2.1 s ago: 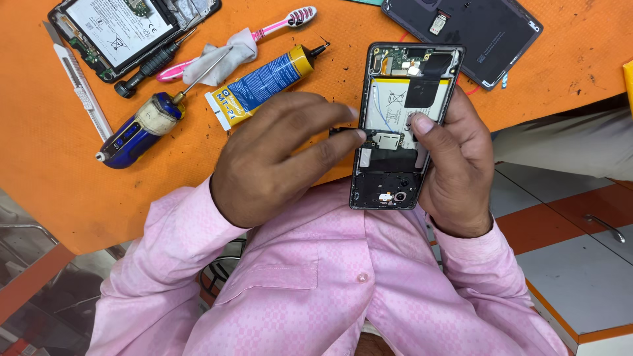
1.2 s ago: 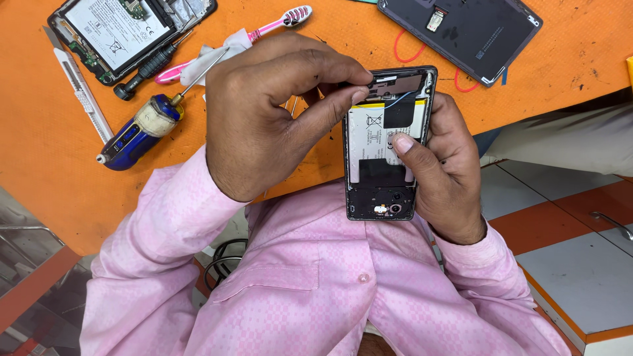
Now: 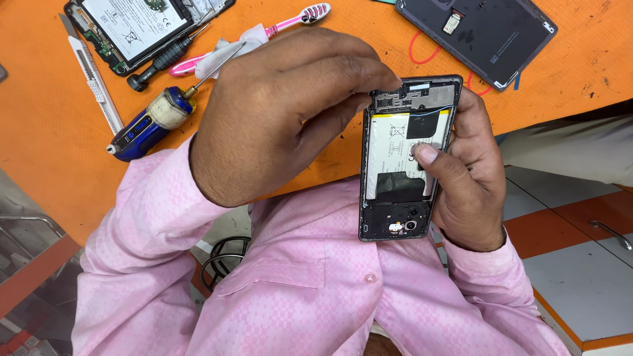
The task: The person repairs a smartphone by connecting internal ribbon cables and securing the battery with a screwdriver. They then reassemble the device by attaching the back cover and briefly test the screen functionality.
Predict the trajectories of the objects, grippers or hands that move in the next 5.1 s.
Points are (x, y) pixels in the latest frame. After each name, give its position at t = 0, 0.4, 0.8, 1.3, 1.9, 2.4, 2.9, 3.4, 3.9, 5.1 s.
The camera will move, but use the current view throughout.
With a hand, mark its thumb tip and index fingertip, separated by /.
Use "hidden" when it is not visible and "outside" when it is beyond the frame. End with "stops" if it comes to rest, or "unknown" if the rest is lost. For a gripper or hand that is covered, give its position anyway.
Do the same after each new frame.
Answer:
opened smartphone with exposed battery: (407, 158) (407, 161) (406, 161) (410, 166) (410, 169) (419, 157) (420, 167) (421, 173) (416, 143) (406, 108)
small black and silver cover plate: (414, 98) (418, 98) (441, 104) (452, 115) (451, 115) (451, 102) (456, 114) (461, 128) (429, 86) (425, 51)
left hand: (353, 103)/(376, 86) (363, 132)/(380, 95) (376, 135)/(385, 110) (366, 153)/(385, 124) (379, 140)/(388, 117) (395, 156)/(372, 142) (404, 166)/(378, 160) (410, 180)/(393, 165) (398, 139)/(377, 136) (316, 127)/(306, 109)
right hand: (421, 148)/(432, 99) (422, 153)/(434, 95) (461, 133)/(431, 96) (462, 128)/(423, 126) (466, 135)/(431, 118) (479, 110)/(450, 110) (452, 132)/(445, 126) (429, 139)/(437, 126) (433, 139)/(424, 109) (427, 120)/(423, 99)

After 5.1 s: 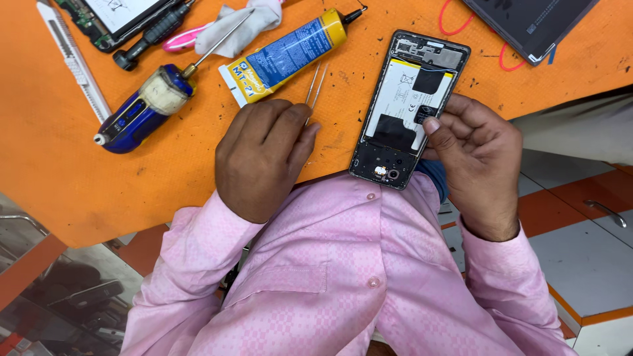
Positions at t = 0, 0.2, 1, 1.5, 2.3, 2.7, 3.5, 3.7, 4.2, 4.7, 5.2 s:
opened smartphone with exposed battery: (408, 109) (407, 108) (390, 116) stops
small black and silver cover plate: (428, 52) (427, 52) (397, 67) stops
metal tweezers: (309, 109) (310, 111) (378, 172) (381, 157) (386, 154) (385, 153) (312, 165) (340, 166) (348, 154) (340, 148) (315, 148)
left hand: (314, 130)/(304, 112) (304, 122)/(299, 109) (361, 201)/(370, 172) (403, 147)/(412, 121) (393, 135)/(403, 114) (390, 134)/(402, 109) (339, 120)/(330, 108) (367, 137)/(366, 117) (375, 126)/(373, 102) (376, 115)/(369, 92) (355, 112)/(341, 100)
right hand: (430, 121)/(427, 99) (428, 122)/(439, 101) (419, 158)/(417, 150) (443, 111)/(458, 102) (420, 109)/(427, 85) (419, 109)/(426, 87) (421, 114)/(412, 81) (420, 113)/(408, 78) (416, 112)/(405, 81) (412, 112)/(403, 80) (400, 110)/(389, 73)

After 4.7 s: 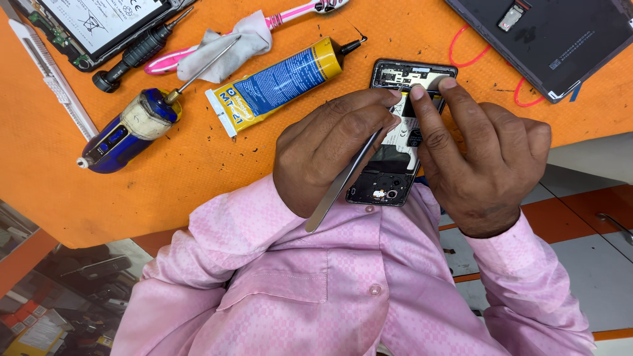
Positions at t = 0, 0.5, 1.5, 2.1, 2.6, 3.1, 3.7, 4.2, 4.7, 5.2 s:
opened smartphone with exposed battery: (400, 131) (400, 131) (400, 131) (400, 131) (400, 131) (400, 131) (400, 131) (426, 133) (443, 128) (449, 126)
small black and silver cover plate: (412, 78) (412, 78) (412, 78) (412, 78) (412, 78) (412, 78) (412, 78) (427, 82) (404, 96) (396, 86)
metal tweezers: (351, 166) (325, 164) (332, 160) (332, 158) (337, 159) (336, 160) (313, 176) (305, 184) (323, 132) (296, 158)
left hand: (391, 129)/(388, 106) (369, 124)/(356, 111) (370, 120)/(357, 109) (375, 118)/(361, 107) (374, 120)/(361, 110) (372, 122)/(359, 111) (330, 159)/(334, 143) (317, 182)/(329, 167) (311, 177)/(321, 158) (159, 94)/(131, 82)
right hand: (428, 127)/(423, 93) (416, 124)/(409, 85) (447, 110)/(394, 84) (438, 112)/(401, 87) (445, 118)/(416, 90) (455, 133)/(435, 88) (391, 165)/(488, 111) (404, 174)/(451, 112) (439, 184)/(457, 114) (525, 145)/(577, 116)

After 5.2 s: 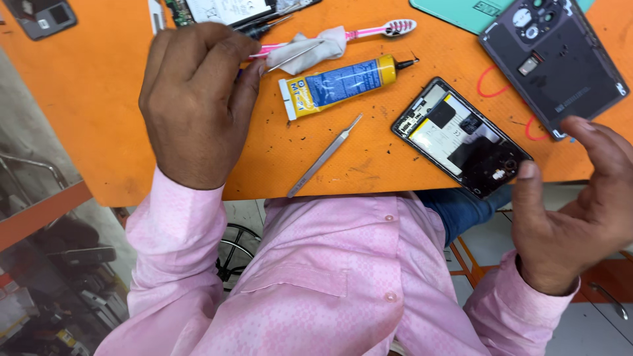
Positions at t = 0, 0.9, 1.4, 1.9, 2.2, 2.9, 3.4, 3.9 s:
small black screwdriver: (252, 31) (240, 41) (245, 101) (362, 91) (435, 84) (501, 55) (473, 60) (463, 59)
dark gray phone back cover: (552, 61) (552, 61) (556, 91) (546, 100) (551, 93) (583, 106) stops
left hand: (254, 66)/(245, 49) (216, 70)/(213, 48) (243, 124)/(236, 109) (403, 156)/(428, 129) (483, 108)/(483, 67) (544, 77)/(546, 45) (530, 89)/(511, 49) (523, 87)/(498, 33)
right hand: (528, 165)/(570, 143) (552, 159)/(589, 134) (549, 154)/(609, 105) (539, 158)/(607, 106) (553, 156)/(622, 115) (543, 156)/(598, 119) (532, 137)/(568, 107) (531, 133)/(559, 111)

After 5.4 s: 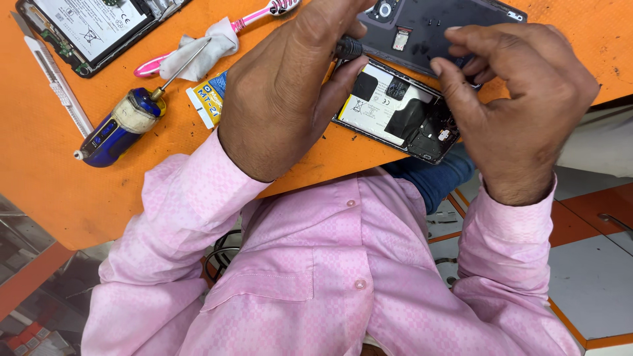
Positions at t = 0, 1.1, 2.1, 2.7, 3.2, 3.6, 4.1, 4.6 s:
small black screwdriver: (346, 47) hidden hidden hidden hidden (337, 93) (351, 104) (333, 88)
left hand: (341, 77)/(343, 10) (342, 76)/(362, 48) (340, 69)/(353, 38) (351, 70)/(372, 38) (354, 73)/(362, 44) (363, 103)/(319, 77) (363, 119)/(339, 92) (335, 101)/(328, 70)
right hand: (450, 70)/(461, 42) (449, 58)/(449, 37) (402, 98)/(417, 86) (389, 101)/(404, 71) (389, 99)/(414, 62) (387, 100)/(430, 56) (383, 101)/(428, 54) (433, 95)/(480, 41)

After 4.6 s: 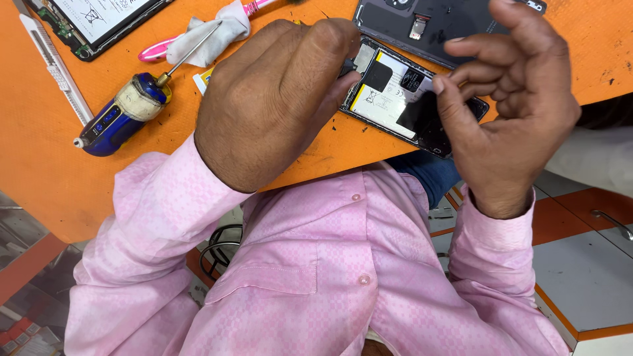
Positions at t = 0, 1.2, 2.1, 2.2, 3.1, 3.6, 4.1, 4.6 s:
small black screwdriver: (346, 67) hidden hidden hidden hidden (344, 99) stops
left hand: (347, 83)/(343, 46) (369, 87)/(364, 55) (364, 97)/(373, 64) (368, 95)/(375, 59) (368, 99)/(380, 72) (379, 116)/(341, 78) stops
right hand: (444, 85)/(500, 27) (462, 24)/(469, 20) (390, 104)/(410, 71) (388, 105)/(410, 67) (386, 105)/(418, 62) (391, 106)/(433, 60) (386, 108)/(430, 63) (389, 110)/(435, 65)

